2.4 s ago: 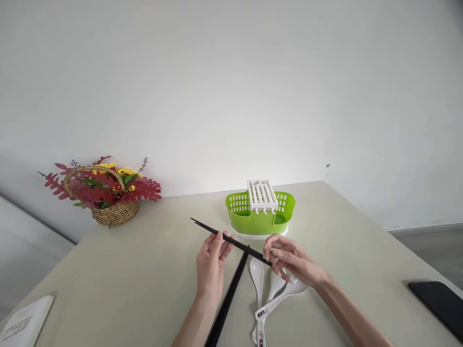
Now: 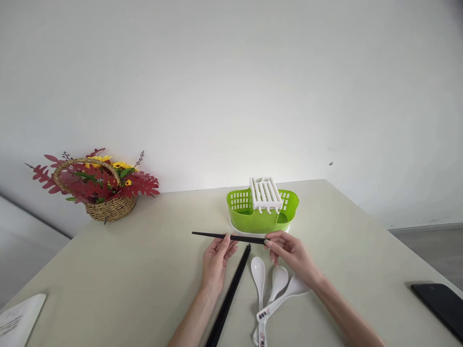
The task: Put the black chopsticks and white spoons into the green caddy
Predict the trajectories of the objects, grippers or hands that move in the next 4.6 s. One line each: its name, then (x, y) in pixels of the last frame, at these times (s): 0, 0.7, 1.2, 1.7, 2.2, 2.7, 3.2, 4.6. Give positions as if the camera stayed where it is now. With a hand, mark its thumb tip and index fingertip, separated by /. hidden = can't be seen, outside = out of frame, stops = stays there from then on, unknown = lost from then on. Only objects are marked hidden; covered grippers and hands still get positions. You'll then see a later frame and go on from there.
pair of black chopsticks: (229, 237) (227, 234) (229, 226) (205, 177) (242, 189) (244, 187) stops
left hand: (230, 237)/(230, 238) (217, 233)/(217, 233) (222, 222)/(223, 224) (208, 175)/(204, 177) (246, 181)/(240, 184) (248, 179)/(243, 182) (230, 225)/(226, 232) (227, 292)/(224, 295)
right hand: (269, 242)/(265, 241) (271, 240)/(269, 244) (275, 238)/(270, 242) (292, 227)/(285, 223) (289, 224)/(283, 223) (289, 224)/(285, 225) (292, 223)/(300, 243) (288, 227)/(295, 243)

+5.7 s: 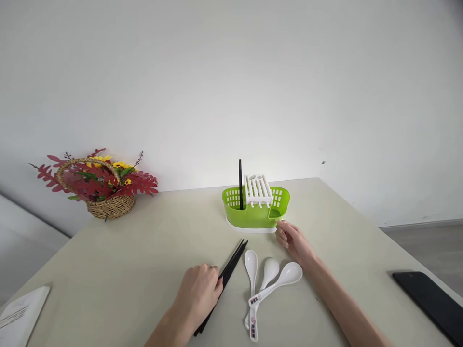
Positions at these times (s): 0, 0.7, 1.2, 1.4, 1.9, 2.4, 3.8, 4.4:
pair of black chopsticks: (224, 278) (224, 276) (220, 283) (219, 284) (216, 290) (216, 292) (208, 282) (212, 233)
left hand: (216, 277)/(215, 290) (223, 280)/(218, 285) (221, 284)/(218, 287) (220, 285)/(217, 288) (217, 278)/(214, 288) (215, 282)/(215, 287) (207, 276)/(207, 283) (217, 237)/(217, 240)

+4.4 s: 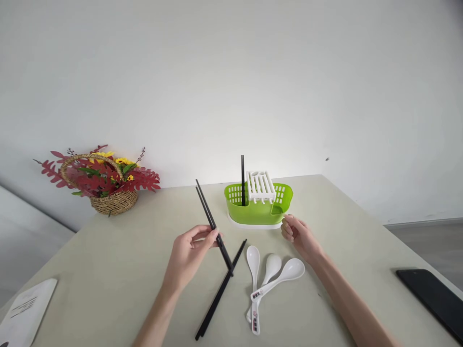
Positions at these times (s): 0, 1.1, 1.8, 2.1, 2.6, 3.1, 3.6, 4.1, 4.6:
pair of black chopsticks: (214, 228) (232, 219) (232, 222) (231, 221) (229, 214) (221, 170) (236, 182) (239, 181) (241, 182)
left hand: (219, 232)/(218, 235) (240, 220)/(239, 221) (245, 223)/(242, 226) (228, 218)/(227, 220) (224, 211)/(223, 214) (226, 170)/(221, 172) (242, 181)/(236, 183) (240, 181)/(237, 181) (226, 214)/(225, 218)
right hand: (286, 215)/(291, 231) (272, 238)/(267, 228) (271, 236)/(267, 236) (270, 235)/(267, 236) (270, 234)/(267, 238) (273, 227)/(269, 229) stops

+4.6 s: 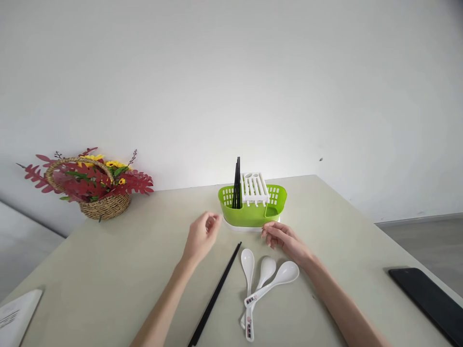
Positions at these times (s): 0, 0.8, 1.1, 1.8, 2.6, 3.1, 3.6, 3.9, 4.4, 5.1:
pair of black chopsticks: (216, 293) (227, 262) (219, 252) (227, 234) stops
left hand: (221, 218)/(219, 221) (213, 281)/(221, 285) (218, 256)/(222, 263) (221, 229)/(222, 232) (224, 232)/(223, 236) (226, 234)/(226, 240) (227, 233)/(229, 234) (220, 231)/(223, 232) (214, 231)/(215, 232) (214, 230)/(215, 232)
right hand: (267, 227)/(264, 231) (267, 229)/(264, 234) (267, 228)/(264, 234) (268, 229)/(264, 233) (261, 232)/(256, 237) (257, 238)/(254, 243) (258, 240)/(254, 241) (259, 239)/(256, 241) stops

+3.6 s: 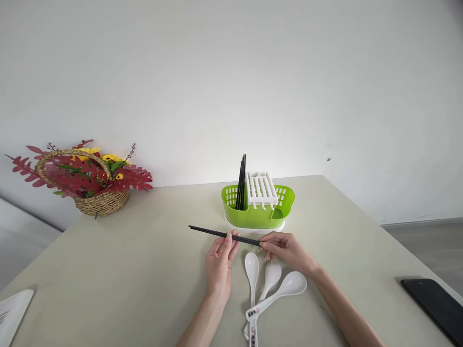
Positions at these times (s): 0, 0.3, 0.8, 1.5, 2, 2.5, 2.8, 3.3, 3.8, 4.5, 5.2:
pair of black chopsticks: (227, 235) (228, 236) (228, 235) (228, 235) (201, 234) (211, 169) (233, 180) (238, 181) (229, 182) stops
left hand: (231, 236)/(232, 236) (223, 233)/(225, 233) (216, 233)/(217, 233) (216, 232)/(217, 234) (188, 224)/(186, 225) (207, 164)/(202, 165) (230, 173)/(226, 175) (239, 178)/(233, 178) (216, 197)/(216, 201) (238, 246)/(235, 256) (234, 244)/(232, 255)
right hand: (263, 244)/(258, 244) (264, 243)/(260, 245) (265, 241)/(261, 243) (265, 240)/(262, 242) (267, 239)/(263, 241) (268, 238)/(262, 238) (267, 237)/(261, 237) (266, 235)/(261, 235) (266, 236)/(261, 236) (280, 231)/(275, 239) (291, 276)/(298, 287)

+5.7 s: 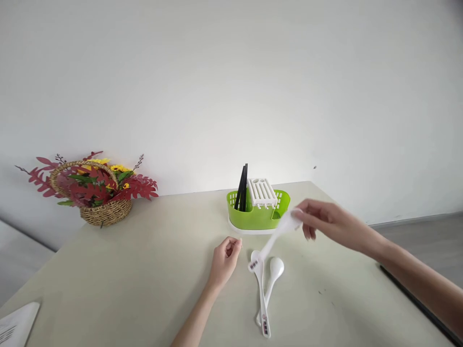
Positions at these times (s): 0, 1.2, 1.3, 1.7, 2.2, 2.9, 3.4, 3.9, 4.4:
white soup spoon: (275, 237) hidden hidden (226, 192) (230, 193) stops
white soup spoon: (261, 291) (261, 291) (261, 291) (261, 291) (261, 291) (260, 288) (248, 263) (233, 189) (225, 193)
right hand: (295, 214)/(296, 224) (225, 199)/(225, 200) (224, 198)/(226, 200) (224, 192)/(231, 196) (254, 232)/(263, 237) (257, 257)/(257, 255) (248, 222)/(244, 226) (255, 180)/(240, 182) (236, 206)/(228, 204)

